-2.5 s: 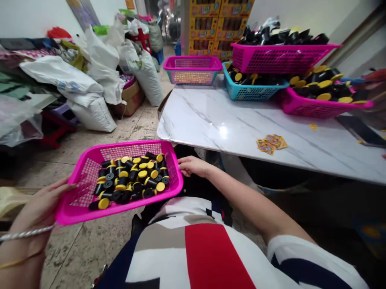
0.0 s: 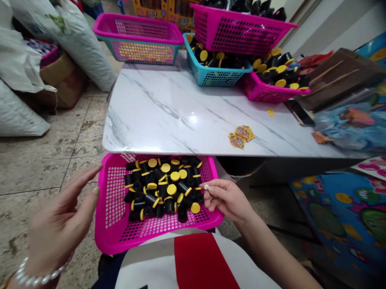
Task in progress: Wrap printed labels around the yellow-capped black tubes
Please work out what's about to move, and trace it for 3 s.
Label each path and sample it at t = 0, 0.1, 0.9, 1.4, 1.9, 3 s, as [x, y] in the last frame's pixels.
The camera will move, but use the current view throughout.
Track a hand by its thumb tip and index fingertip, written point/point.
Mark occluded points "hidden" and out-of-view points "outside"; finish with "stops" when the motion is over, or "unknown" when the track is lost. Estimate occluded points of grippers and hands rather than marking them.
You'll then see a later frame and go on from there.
small white sticker scrap: [206, 187] [202, 186] [175, 191] [170, 183] [184, 183] [163, 210]
left hand: [111, 193]/[103, 168] [117, 189]/[116, 169] [166, 191]/[173, 180] [170, 181]/[175, 187] [183, 183]/[184, 192] [163, 211]/[166, 216]
right hand: [208, 189]/[203, 187] [202, 186]/[200, 187] [175, 188]/[179, 194] [180, 176]/[180, 184] [183, 185]/[180, 182] [162, 215]/[163, 207]

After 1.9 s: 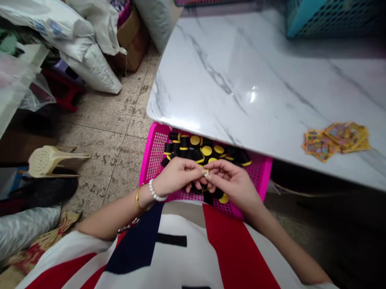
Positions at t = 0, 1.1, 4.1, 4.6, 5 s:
small white sticker scrap: [206, 172] [178, 188] hidden hidden hidden
yellow-capped black tube: hidden hidden hidden [225, 184] [223, 198]
left hand: [206, 171]/[204, 180] [177, 189]/[179, 195] [233, 179]/[246, 170] [225, 190]/[229, 177] [220, 206]/[230, 201]
right hand: [204, 174]/[203, 169] [176, 191]/[179, 185] outside [315, 221]/[306, 212] [227, 206]/[220, 186]

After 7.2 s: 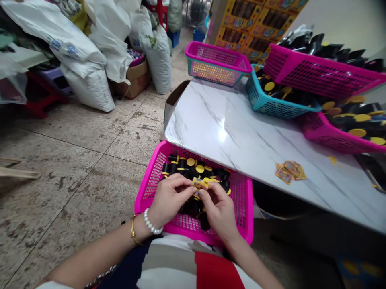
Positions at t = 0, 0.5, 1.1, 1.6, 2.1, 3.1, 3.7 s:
yellow-capped black tube: hidden [214, 195] [211, 193] [212, 193] [212, 192] [205, 190] [209, 188]
yellow printed label: [201, 185] [192, 197] [197, 187] [199, 187] [200, 187] [193, 185] [207, 188]
left hand: [195, 188]/[197, 187] [191, 193]/[190, 194] [199, 183]/[196, 184] [199, 181]/[196, 184] [199, 181]/[197, 184] [205, 193]/[204, 189] [212, 182]/[210, 183]
right hand: [202, 190]/[201, 193] [217, 186]/[217, 185] [212, 197]/[208, 184] [210, 195]/[204, 178] [209, 193]/[207, 185] [210, 198]/[210, 183] [214, 196]/[213, 185]

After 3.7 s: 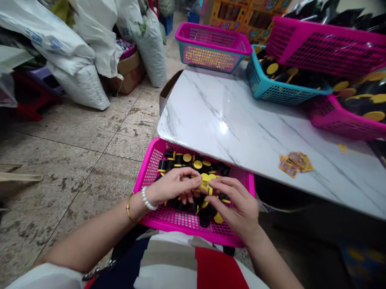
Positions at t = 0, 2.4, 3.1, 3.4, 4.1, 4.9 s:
yellow-capped black tube: [205, 187] [267, 209] [281, 219] [268, 219] [239, 205] [255, 135]
yellow printed label: [204, 186] [265, 207] [282, 220] [269, 220] [237, 205] [255, 137]
left hand: [208, 181]/[207, 180] [269, 200]/[253, 191] [289, 209]/[273, 205] [272, 208]/[262, 206] [235, 184]/[228, 201] [200, 182]/[197, 185]
right hand: [211, 195]/[210, 183] [268, 224]/[282, 197] [284, 232]/[283, 208] [277, 222]/[275, 220] [230, 217]/[239, 194] [316, 146]/[313, 145]

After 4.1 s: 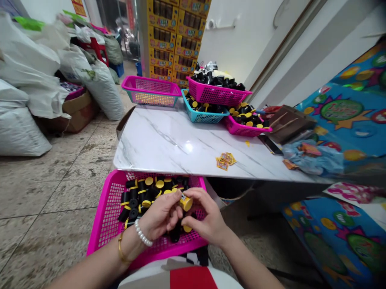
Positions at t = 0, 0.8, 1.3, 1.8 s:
yellow-capped black tube: [186, 203] [191, 149] stops
yellow printed label: [185, 203] [191, 151] stops
yellow printed label: hidden [224, 161] [205, 169] [223, 159]
left hand: [182, 189]/[184, 205] [158, 198]/[160, 202] unknown
right hand: [184, 217]/[185, 195] [228, 147]/[227, 147] [212, 163]/[216, 165] [230, 150]/[229, 152]

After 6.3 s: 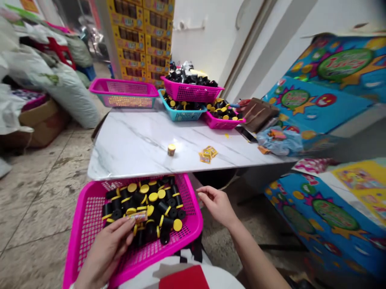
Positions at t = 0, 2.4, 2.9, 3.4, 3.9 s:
yellow printed label: [138, 217] hidden hidden [150, 202] [153, 203]
yellow-capped black tube: hidden hidden hidden [225, 174] [172, 201]

